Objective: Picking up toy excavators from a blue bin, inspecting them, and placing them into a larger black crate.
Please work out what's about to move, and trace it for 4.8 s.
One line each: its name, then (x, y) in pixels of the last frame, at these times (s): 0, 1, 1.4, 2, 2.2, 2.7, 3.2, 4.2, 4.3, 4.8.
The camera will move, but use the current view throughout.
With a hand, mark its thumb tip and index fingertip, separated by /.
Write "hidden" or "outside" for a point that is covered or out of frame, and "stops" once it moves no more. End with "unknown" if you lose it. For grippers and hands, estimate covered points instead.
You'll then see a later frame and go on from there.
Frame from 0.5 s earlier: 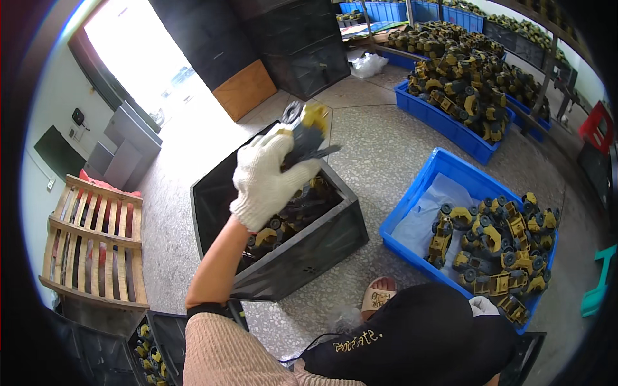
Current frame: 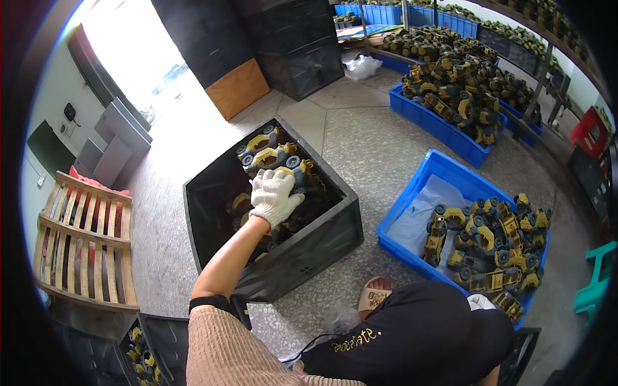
yellow and grey toy excavator: (436, 241) (436, 241) (435, 232) (412, 228) (430, 237) (486, 250) (511, 268) (514, 273) (515, 272) (521, 273)
left hand: (300, 198)/(290, 182) (438, 252)/(439, 241) (443, 259)/(436, 251) (412, 227)/(412, 216) (428, 227)/(436, 223) (483, 250)/(485, 246) (507, 282)/(510, 274) (502, 287)/(500, 281) (500, 288)/(499, 281) (503, 295)/(503, 278)
right hand: (466, 302)/(464, 302) (464, 311)/(460, 308) (463, 310)/(456, 311) (470, 305)/(463, 304) (490, 318)/(487, 317) (503, 366)/(505, 363) (499, 345)/(498, 346) (517, 313)/(517, 306) (513, 309)/(513, 303) (509, 297)/(508, 297)

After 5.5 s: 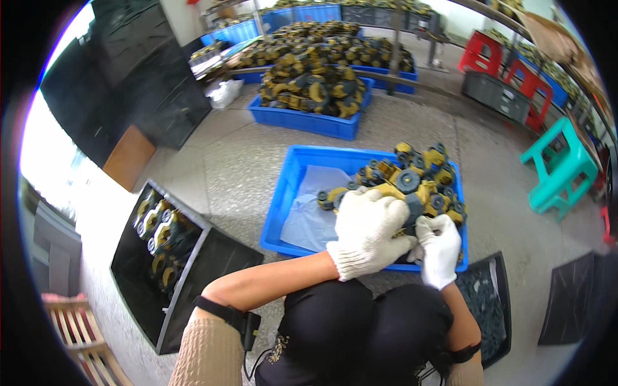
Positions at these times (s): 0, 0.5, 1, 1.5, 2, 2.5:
yellow and grey toy excavator: (401, 198) (383, 191) (378, 200) (374, 202) (140, 194) (189, 267)
small dark grey plastic part: (417, 230) (412, 219) (392, 233) (385, 229) (277, 253) (200, 263)
left hand: (406, 241)/(397, 222) (393, 234)/(378, 213) (380, 245)/(372, 221) (379, 241)/(369, 219) (160, 221)/(152, 212) (188, 279)/(188, 270)
right hand: (417, 220)/(423, 227) (403, 214)/(409, 213) (388, 223)/(384, 242) (387, 219)/(384, 236) (372, 248)/(375, 258) (381, 236)/(385, 248)

